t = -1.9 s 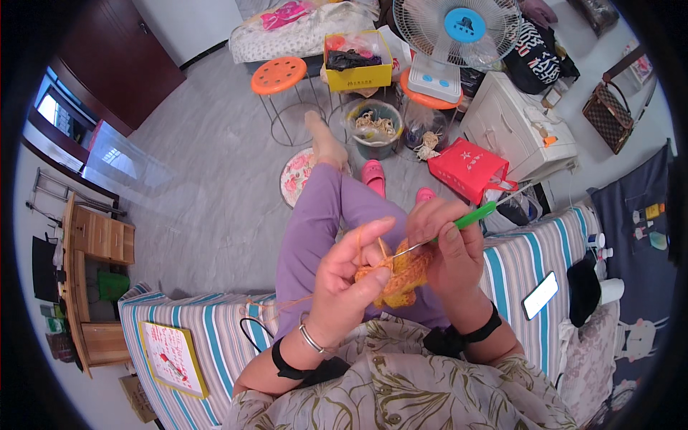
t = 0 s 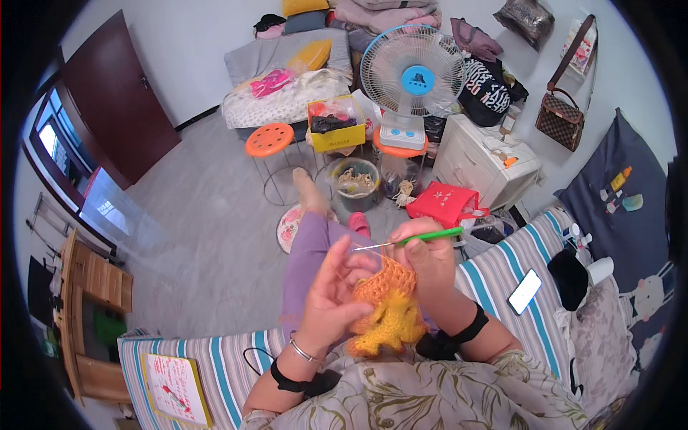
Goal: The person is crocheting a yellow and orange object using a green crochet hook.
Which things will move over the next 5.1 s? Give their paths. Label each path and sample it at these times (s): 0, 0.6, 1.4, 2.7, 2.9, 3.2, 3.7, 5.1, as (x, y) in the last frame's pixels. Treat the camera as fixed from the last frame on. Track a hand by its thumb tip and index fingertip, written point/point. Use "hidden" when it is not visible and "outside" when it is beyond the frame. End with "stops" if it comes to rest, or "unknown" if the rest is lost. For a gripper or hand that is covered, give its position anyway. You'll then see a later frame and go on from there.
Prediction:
green crochet hook: (428, 235) (416, 255) (380, 184) (394, 212) (398, 205) (403, 209) (411, 215) (390, 196)
yellow and orange crochet piece: (387, 309) (375, 304) (355, 228) (353, 242) (359, 246) (368, 245) (374, 247) (369, 255)
left hand: (371, 305)/(344, 234) (367, 288)/(341, 232) (338, 229)/(337, 202) (344, 239)/(330, 203) (342, 240)/(335, 205) (358, 246)/(336, 204) (362, 245)/(329, 209) (355, 245)/(349, 215)
right hand: (411, 243)/(399, 233) (375, 250)/(377, 235) (370, 195)/(362, 200) (372, 221)/(369, 217) (382, 214)/(375, 210) (389, 215)/(382, 211) (387, 224)/(387, 216) (383, 204)/(375, 211)

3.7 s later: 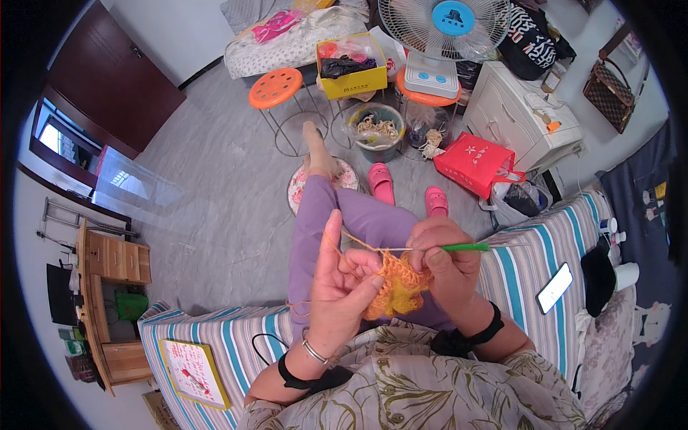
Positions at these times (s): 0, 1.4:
green crochet hook: (457, 247) (428, 213)
yellow and orange crochet piece: (397, 288) (389, 302)
left hand: (380, 278)/(334, 217) (370, 287)/(363, 229)
right hand: (418, 255)/(420, 246) (416, 227)/(402, 235)

